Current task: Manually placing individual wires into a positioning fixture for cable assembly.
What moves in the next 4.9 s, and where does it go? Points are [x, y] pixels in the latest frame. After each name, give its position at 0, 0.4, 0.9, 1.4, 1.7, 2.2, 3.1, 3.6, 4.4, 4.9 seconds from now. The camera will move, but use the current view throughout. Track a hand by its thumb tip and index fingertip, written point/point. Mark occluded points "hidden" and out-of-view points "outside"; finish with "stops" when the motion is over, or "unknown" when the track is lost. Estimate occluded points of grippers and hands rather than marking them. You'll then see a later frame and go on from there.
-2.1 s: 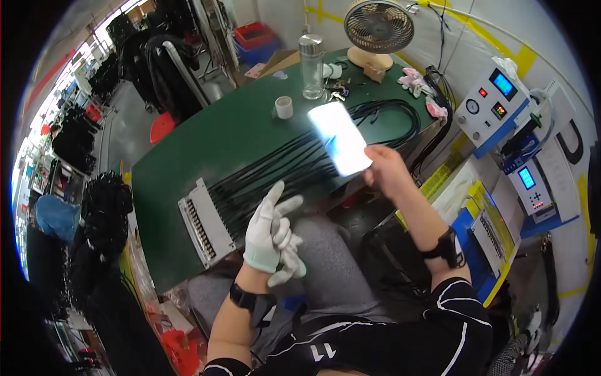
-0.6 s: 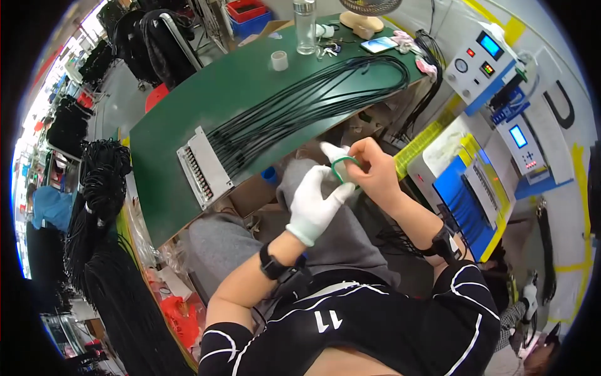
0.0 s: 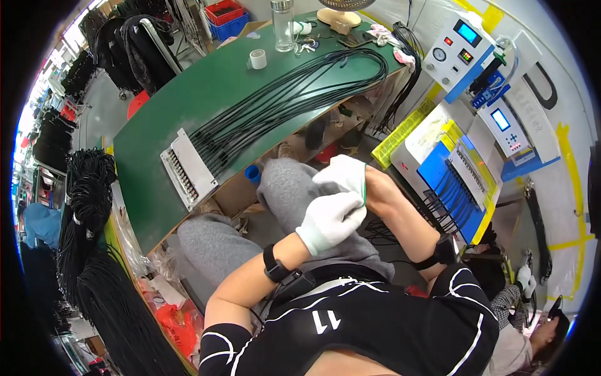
metal positioning fixture: [189, 170] [189, 170] [189, 170] [189, 170] [189, 170] [186, 161] outside hidden [467, 173] [475, 172]
metal positioning fixture: [468, 175] [468, 175] [468, 177] [463, 171] [445, 152] [223, 184] [219, 158] [210, 149] [205, 152] [201, 151]
bundle of black cables: [282, 102] [282, 102] [282, 102] [282, 102] [282, 102] [282, 102] [344, 29] [509, 230] [446, 210] [441, 214]
bundle of black cables: [445, 202] [445, 202] [445, 202] [441, 207] [429, 191] [277, 191] [278, 183] [279, 176] [269, 186] [272, 185]
left hand: [359, 208]/[359, 202] [376, 237]/[375, 231] [376, 234]/[387, 225] [329, 220]/[336, 212] [327, 196]/[324, 170] [216, 203]/[214, 187] [201, 181]/[203, 163] [190, 159]/[198, 150] [183, 164]/[193, 159] [178, 163]/[185, 159]
right hand: [351, 165]/[339, 162] [338, 163]/[323, 160] [484, 191]/[485, 193] [484, 179]/[488, 185] [485, 149]/[482, 143] [188, 130]/[189, 117] unknown

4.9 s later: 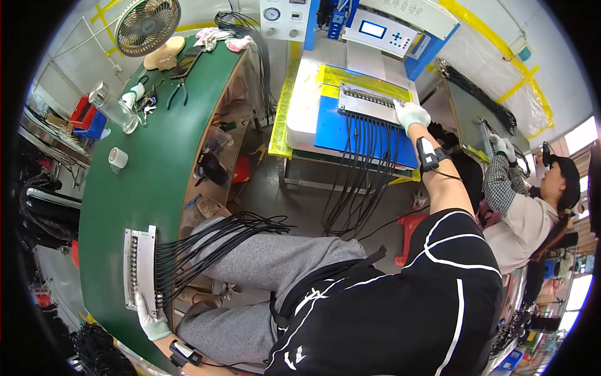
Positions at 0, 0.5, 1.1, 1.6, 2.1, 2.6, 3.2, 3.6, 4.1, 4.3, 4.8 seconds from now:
metal positioning fixture: [142, 270] [141, 269] [143, 263] [155, 250] [141, 265] [157, 265] [162, 268] [167, 266] [165, 271] stops
bundle of black cables: [364, 169] [360, 151] [360, 151] [360, 151] hidden hidden hidden hidden hidden hidden hidden
bundle of black cables: [216, 241] [215, 241] [212, 243] [191, 251] [165, 287] [182, 264] [164, 288] [174, 293] [164, 350] [154, 346] [98, 276]
left hand: [135, 296]/[137, 286] [136, 296]/[137, 286] [142, 296]/[140, 294] [166, 290]/[142, 290] [140, 318]/[136, 304] [164, 339]/[142, 340] [173, 300]/[141, 294] [174, 301]/[142, 296] [166, 337]/[160, 313] outside/[132, 375] [115, 355]/[112, 346]
right hand: [394, 98]/[405, 107] [415, 125]/[417, 115] [409, 111]/[412, 97] [157, 204]/[167, 204] [105, 251]/[119, 251] [206, 241]/[195, 241] [177, 276]/[180, 282] [200, 282]/[205, 290] [203, 320]/[209, 318] [195, 266]/[179, 264] [79, 189]/[80, 192]

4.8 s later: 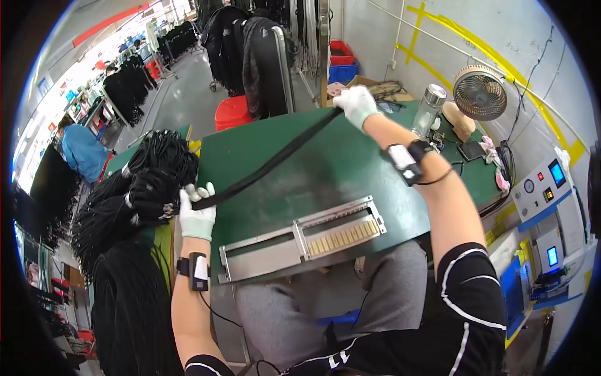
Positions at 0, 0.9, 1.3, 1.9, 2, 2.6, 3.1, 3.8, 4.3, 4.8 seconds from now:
bundle of black cables: [277, 160] [291, 154] stops
bundle of black cables: hidden hidden hidden hidden hidden hidden hidden hidden [103, 271] [95, 338]
left hand: [177, 190]/[189, 186] [203, 291]/[199, 287] [113, 279]/[118, 287] [100, 272]/[104, 268] [100, 274]/[104, 269] [101, 272]/[105, 269] [119, 262]/[109, 264] [110, 266]/[112, 268] [111, 270]/[111, 273] [52, 300]/[58, 303]
right hand: [344, 106]/[340, 106] [320, 232]/[307, 208] [315, 226]/[308, 201] [318, 221]/[310, 199] [318, 221]/[311, 199] [319, 216]/[312, 200] [319, 215]/[313, 200] [320, 214]/[313, 201] [322, 212]/[313, 201] [292, 189]/[282, 186]

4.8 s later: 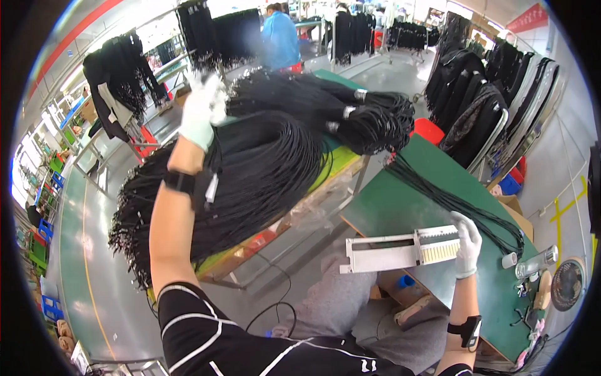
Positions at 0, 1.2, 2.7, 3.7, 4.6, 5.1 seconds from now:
metal positioning fixture: [413, 250] [413, 250] [450, 241] [425, 257] [442, 258] [442, 258]
bundle of black cables: [212, 141] [206, 171] [485, 294] [482, 290] [485, 287] [479, 280]
left hand: [216, 80]/[218, 88] [154, 152]/[160, 139] [436, 252]/[437, 248] [387, 254]/[398, 234] [415, 240]/[412, 234] [416, 263]/[415, 260]
right hand: [458, 223]/[452, 216] [416, 104]/[382, 103] [501, 304]/[522, 294] [456, 272]/[466, 251] [444, 262]/[448, 260] [421, 272]/[426, 264]

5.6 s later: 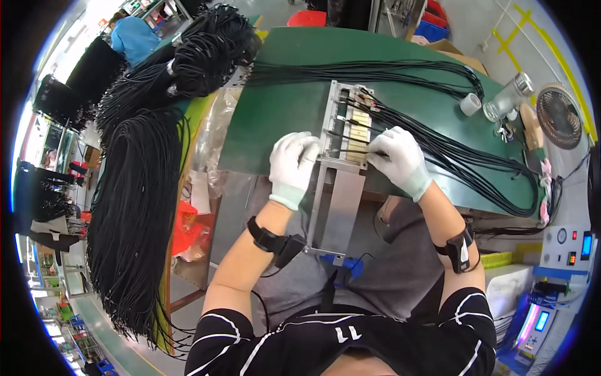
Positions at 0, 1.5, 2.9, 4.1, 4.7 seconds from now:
left hand: [319, 149]/[315, 146] [343, 161]/[336, 159] [325, 147]/[322, 141] [328, 143]/[321, 142] [339, 150]/[337, 144]
right hand: [372, 160]/[373, 154] [351, 173]/[355, 160] [378, 157]/[380, 153] [373, 157]/[375, 152] [377, 155]/[380, 151]

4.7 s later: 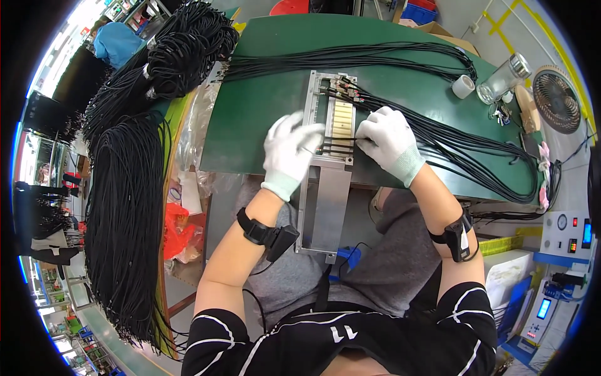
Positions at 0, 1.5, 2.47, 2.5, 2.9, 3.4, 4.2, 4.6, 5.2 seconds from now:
left hand: [320, 138]/[318, 132] [309, 128]/[310, 126] [326, 130]/[318, 131] [325, 130]/[317, 131] [304, 122]/[301, 122] [329, 136]/[329, 126] [325, 128]/[320, 123] [306, 120]/[302, 118] [335, 139]/[336, 124]
right hand: [361, 141]/[364, 136] [360, 137]/[362, 133] [342, 137]/[344, 130] [344, 137]/[346, 129] [358, 129]/[361, 125] [355, 133]/[359, 129] [338, 134]/[342, 125] [359, 124]/[361, 120] [359, 113]/[363, 106]

